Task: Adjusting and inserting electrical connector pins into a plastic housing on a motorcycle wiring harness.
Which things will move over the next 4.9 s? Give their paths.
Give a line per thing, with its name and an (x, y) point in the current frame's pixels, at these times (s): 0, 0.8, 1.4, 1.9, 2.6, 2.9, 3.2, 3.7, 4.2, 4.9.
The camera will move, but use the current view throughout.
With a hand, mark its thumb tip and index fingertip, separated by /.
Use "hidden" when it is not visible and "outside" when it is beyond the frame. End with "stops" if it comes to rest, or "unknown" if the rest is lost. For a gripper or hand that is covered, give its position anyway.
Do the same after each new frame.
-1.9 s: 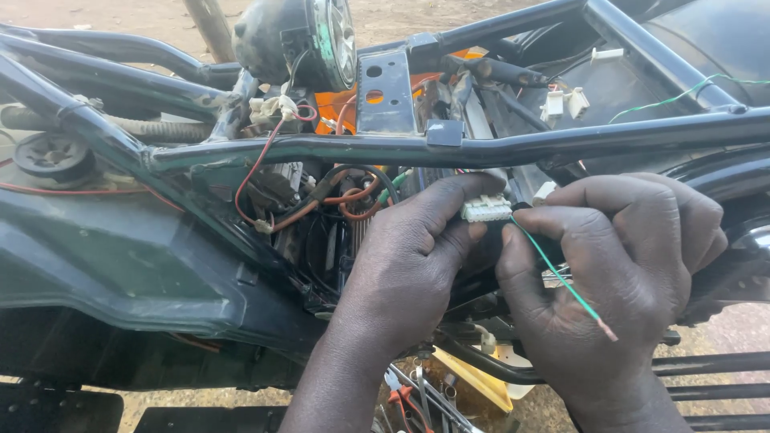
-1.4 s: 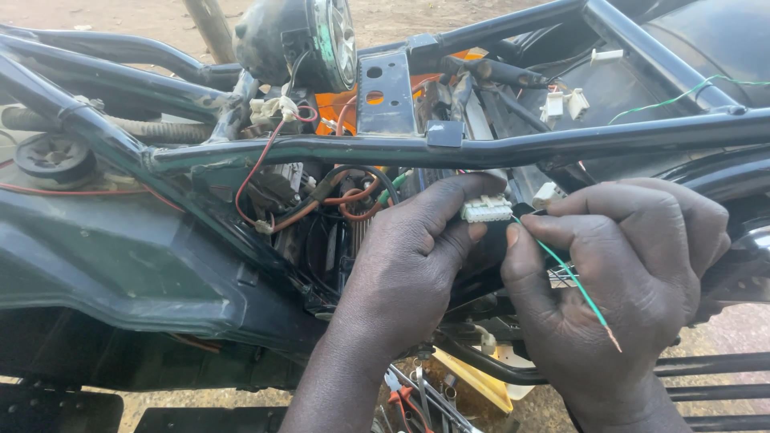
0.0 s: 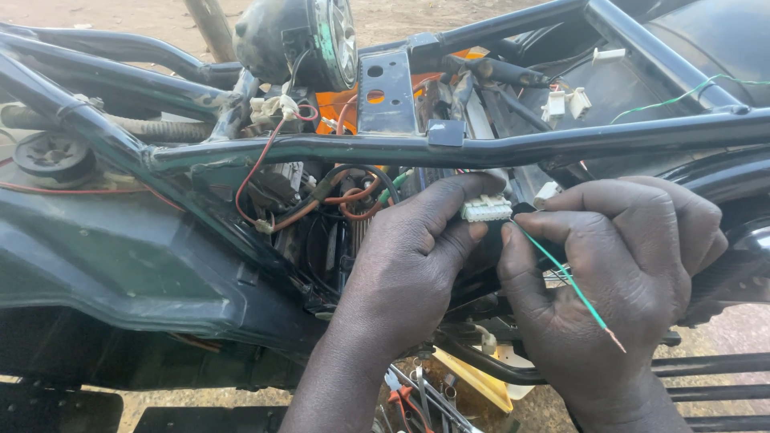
right hand: (513, 212)/(523, 231) (507, 212)/(524, 241) (509, 212)/(524, 235) (512, 212)/(528, 236) (501, 210)/(523, 211) (508, 211)/(522, 237) (515, 213)/(520, 226) (513, 211)/(523, 227) (523, 226)/(531, 238) (497, 221)/(526, 210)

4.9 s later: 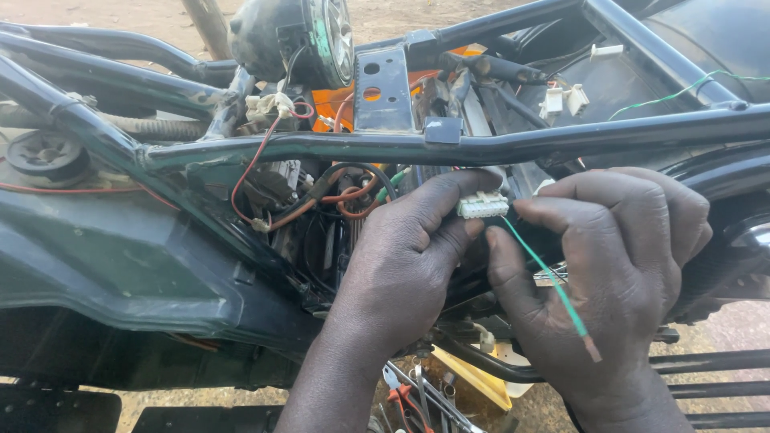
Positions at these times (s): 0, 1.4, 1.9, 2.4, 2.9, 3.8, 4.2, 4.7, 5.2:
short green wire with stripped ends: (551, 278) (559, 282) (565, 279) (558, 272) (563, 272) (599, 293) (671, 277) (641, 270) (754, 197)
small white connector with yellow insert: hidden hidden hidden hidden hidden hidden (447, 257) (412, 251) (470, 250)
left hand: (482, 224)/(496, 184) (481, 226)/(499, 185) (483, 225)/(498, 187) (484, 228)/(500, 186) (481, 228)/(500, 184) (479, 227)/(499, 180) (421, 255)/(417, 246) (433, 269)/(438, 261) (468, 229)/(456, 178)
right hand: (493, 219)/(523, 208) (508, 215)/(521, 229) (499, 212)/(515, 234) (502, 214)/(517, 227) (505, 214)/(514, 223) (525, 226)/(539, 249) (574, 210)/(594, 225) (554, 223)/(558, 213) (710, 181)/(697, 169)

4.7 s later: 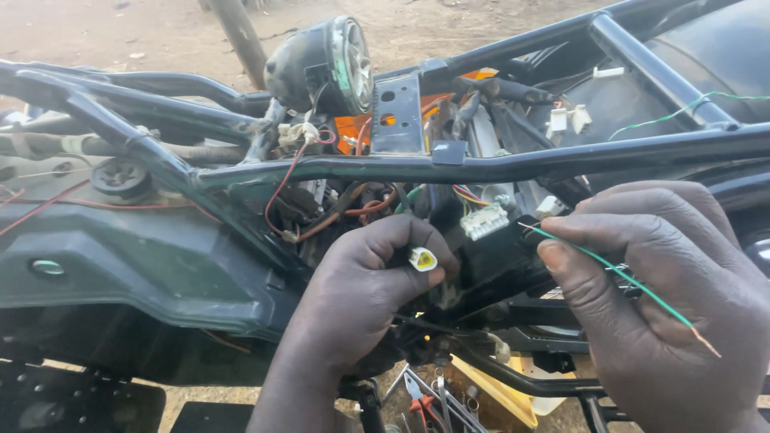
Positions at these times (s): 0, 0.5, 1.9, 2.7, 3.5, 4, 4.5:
short green wire with stripped ends: (628, 278) (748, 210) (680, 249) (652, 225) (658, 252) (617, 274) (662, 280)
small white connector with yellow insert: (422, 259) (473, 258) (442, 274) (442, 274) hidden hidden hidden
round white connector: (550, 207) (550, 207) hidden hidden (500, 203) (522, 211) (526, 220)
left hand: (443, 276)/(447, 269) (473, 239)/(462, 193) (545, 253)/(552, 186) (546, 204)/(550, 198) (484, 207)/(451, 206) (499, 209)/(495, 201) (527, 242)/(529, 189)
right hand: (549, 234)/(552, 225) (705, 195)/(694, 183) (625, 250)/(623, 252) (567, 247)/(562, 261) (588, 282)/(591, 301) (568, 298)/(573, 304) (595, 225)/(600, 225)

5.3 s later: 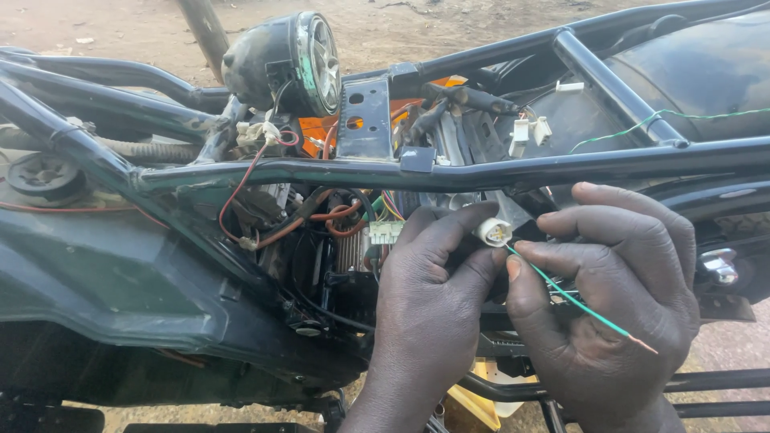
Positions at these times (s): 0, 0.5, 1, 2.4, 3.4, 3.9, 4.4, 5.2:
short green wire with stripped ends: (577, 303) (576, 295) (577, 294) (577, 295) (577, 297) (600, 301) (581, 293) (577, 292)
right hand: (523, 248)/(525, 256) (523, 244)/(522, 250) (514, 242)/(527, 242) (520, 238)/(525, 252) (521, 235)/(519, 245) (533, 240)/(534, 251) (523, 236)/(521, 247) (512, 236)/(523, 246)

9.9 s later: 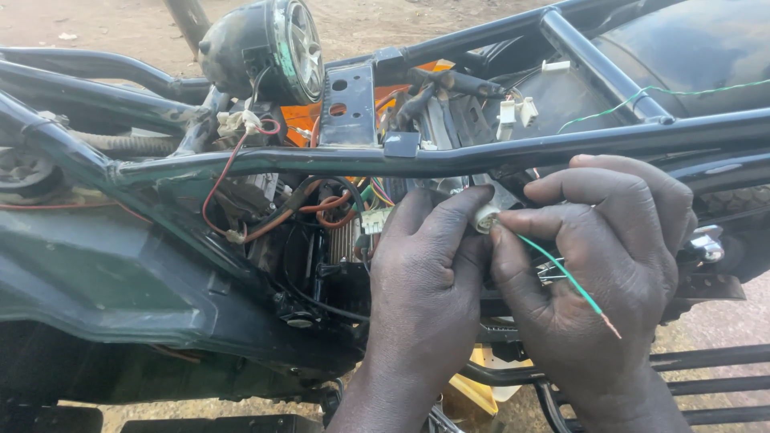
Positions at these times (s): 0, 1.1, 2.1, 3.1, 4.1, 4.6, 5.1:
short green wire with stripped ends: (568, 274) (567, 275) (563, 282) (561, 278) (566, 277) (572, 288) (574, 294)
right hand: (506, 215)/(505, 225) (501, 217)/(508, 229) (500, 221)/(509, 237) (493, 221)/(510, 235) (503, 216)/(506, 228) (512, 224)/(511, 235) (515, 229)/(520, 245)

